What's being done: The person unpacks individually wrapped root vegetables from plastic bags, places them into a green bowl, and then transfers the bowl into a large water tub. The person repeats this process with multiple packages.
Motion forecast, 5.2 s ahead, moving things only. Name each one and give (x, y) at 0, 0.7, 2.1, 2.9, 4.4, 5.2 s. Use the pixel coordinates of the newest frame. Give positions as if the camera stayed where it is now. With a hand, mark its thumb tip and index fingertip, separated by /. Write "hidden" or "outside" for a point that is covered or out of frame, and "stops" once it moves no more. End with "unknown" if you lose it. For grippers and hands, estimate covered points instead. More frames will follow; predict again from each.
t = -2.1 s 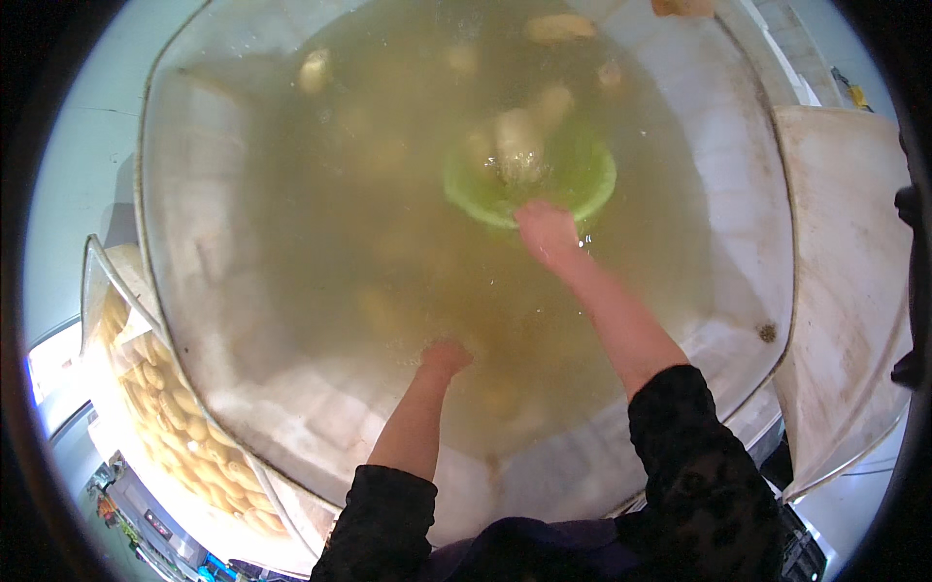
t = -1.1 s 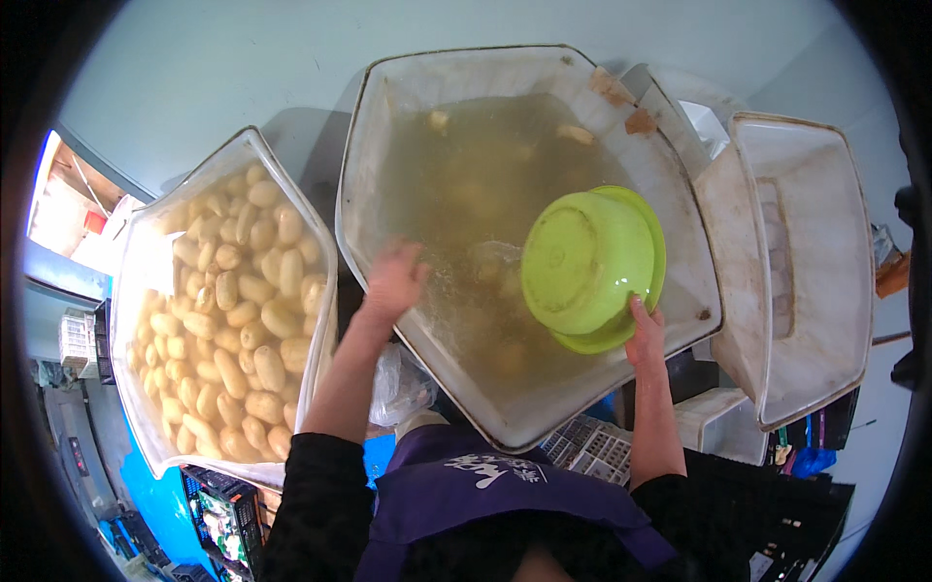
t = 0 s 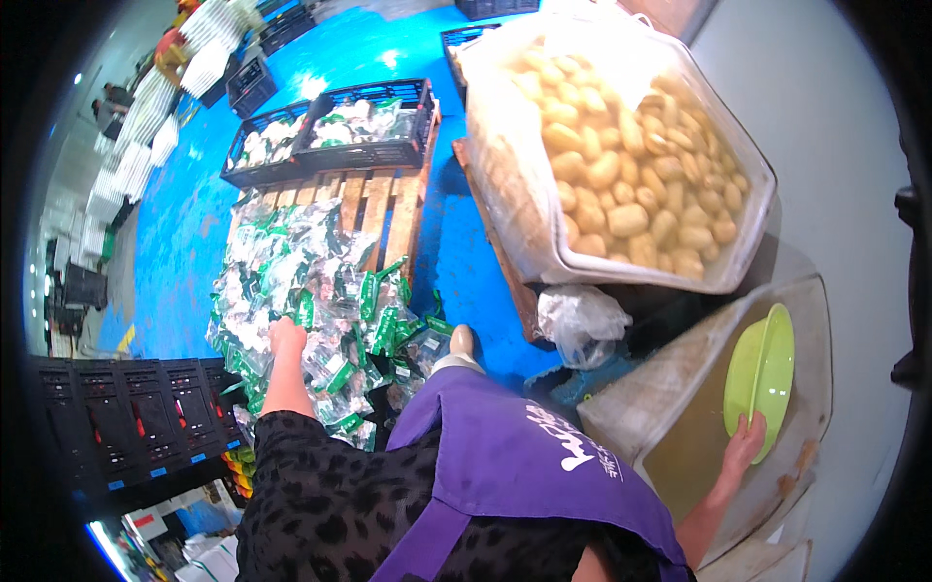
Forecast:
green plastic bowl: (759, 381) (584, 77) (298, 113) (289, 239) (287, 203) (287, 203)
clear and green plastic bag: hidden hidden hidden hidden (396, 125) (380, 111)
left hand: (297, 328)/(291, 327) (251, 377)/(247, 382) (258, 146)/(266, 158) (266, 268)/(256, 267) (360, 131)/(358, 129) (359, 117)/(356, 112)
right hand: (744, 420)/(751, 413) (611, 111)/(597, 101) (319, 99)/(316, 99) (368, 131)/(368, 126) (397, 116)/(402, 118) (386, 104)/(385, 104)

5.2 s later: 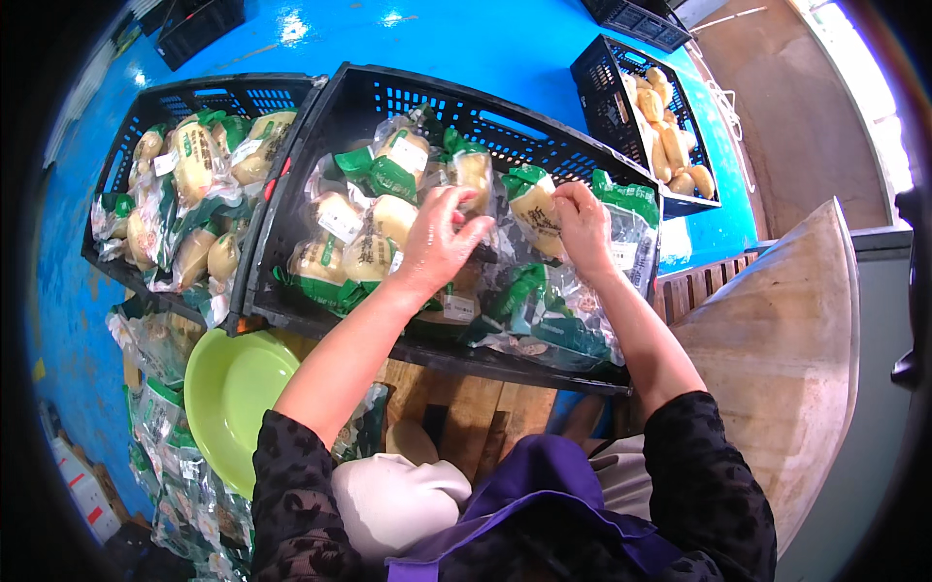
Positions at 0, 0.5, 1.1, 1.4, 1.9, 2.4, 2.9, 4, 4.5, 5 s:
pale oblong root vegetable: (539, 212) (479, 255) (480, 256) (485, 231) (502, 253) (479, 235) (540, 222) (497, 272) (507, 291) (510, 284)
clear and green plastic bag: (536, 212) (477, 261) (480, 259) (481, 234) (497, 258) (478, 239) (546, 230) (507, 268) (518, 289) (520, 283)
left hand: (491, 226)/(476, 194) (454, 227)/(451, 217) (467, 229)/(459, 226) (477, 217)/(470, 220) (486, 203)/(479, 209) (450, 164)/(447, 176) (464, 192)/(461, 197) (504, 219)/(498, 227) (517, 265)/(511, 259) (520, 284)/(508, 262)
right hand: (563, 201)/(557, 197) (498, 247)/(499, 236) (482, 225)/(478, 218) (489, 228)/(482, 220) (494, 224)/(501, 227) (496, 224)/(507, 234) (607, 213)/(612, 220) (529, 238)/(533, 209) (526, 215)/(524, 213) (538, 253)/(536, 247)

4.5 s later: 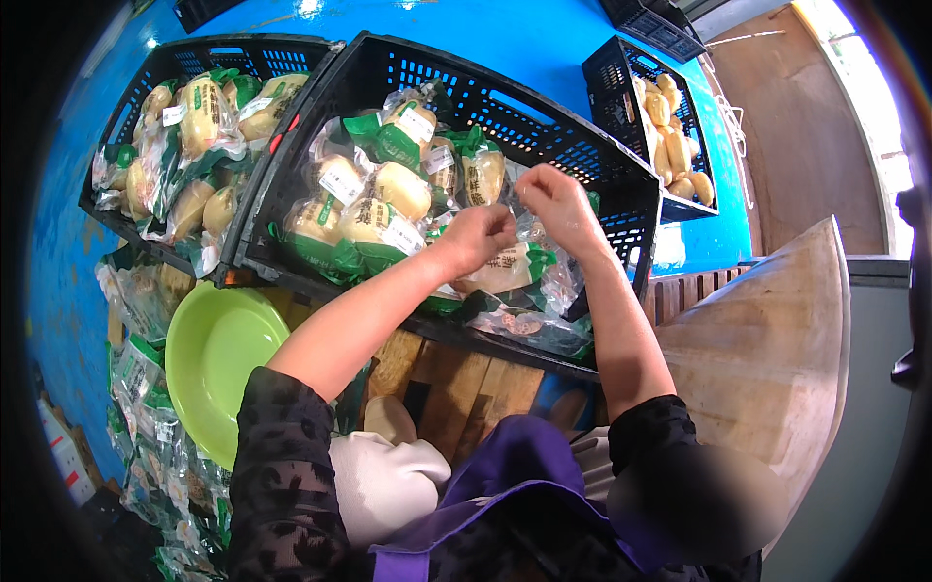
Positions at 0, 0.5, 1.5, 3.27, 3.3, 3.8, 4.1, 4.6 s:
pale oblong root vegetable: (498, 269) (502, 264) (495, 263) (498, 194) (502, 194) (519, 177) (537, 203) (523, 189)
clear and green plastic bag: (510, 266) (520, 264) (512, 253) (500, 214) (503, 214) (543, 203) (611, 248) (581, 225)
left hand: (511, 242)/(505, 236) (512, 262)/(501, 240) (520, 230)/(509, 229) (431, 166)/(443, 174) (433, 167)/(446, 174) (463, 184)/(457, 191) (460, 175)/(458, 177) (462, 180)/(463, 183)
right hand: (523, 192)/(522, 191) (532, 234)/(531, 228) (520, 211)/(519, 216) (534, 221)/(498, 215) (537, 219)/(502, 214) (588, 229)/(584, 185) (626, 276)/(644, 221) (516, 212)/(522, 167)

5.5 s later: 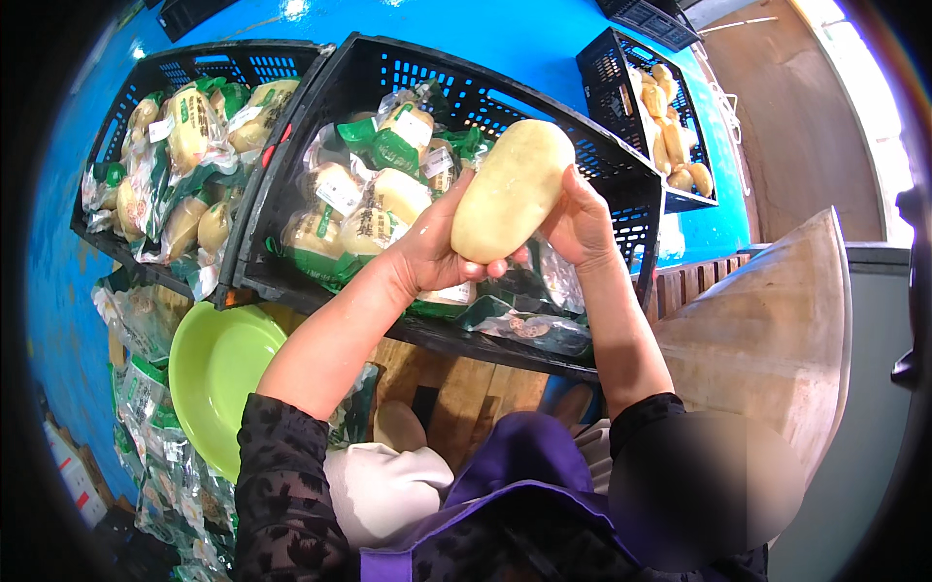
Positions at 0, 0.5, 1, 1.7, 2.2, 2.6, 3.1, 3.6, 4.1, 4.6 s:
pale oblong root vegetable: (511, 191) (513, 228) (493, 242) (475, 255) (486, 243) (484, 243) (503, 225) (704, 115) (681, 74) (681, 74)
root vegetable sealed in green and clear wrapper: (472, 151) (472, 151) (472, 151) (472, 151) (472, 151) (472, 151) (472, 151) (472, 151) (492, 178) (495, 251)
left hand: (471, 166)/(530, 201) (488, 267)/(465, 192) (443, 221)/(467, 223) (415, 223)/(450, 261) (430, 229)/(458, 251) (429, 231)/(463, 263) (448, 251)/(450, 236) (456, 256)/(464, 267) (457, 251)/(463, 258) (461, 221)/(452, 214)
right hand: (574, 166)/(532, 147) (586, 198)/(535, 164) (567, 178)/(507, 182) (548, 186)/(494, 193) (499, 222)/(512, 184) (513, 209)/(504, 182) (500, 222)/(505, 188) (649, 105)/(636, 99) (486, 190)/(518, 152) (482, 274)/(491, 215)

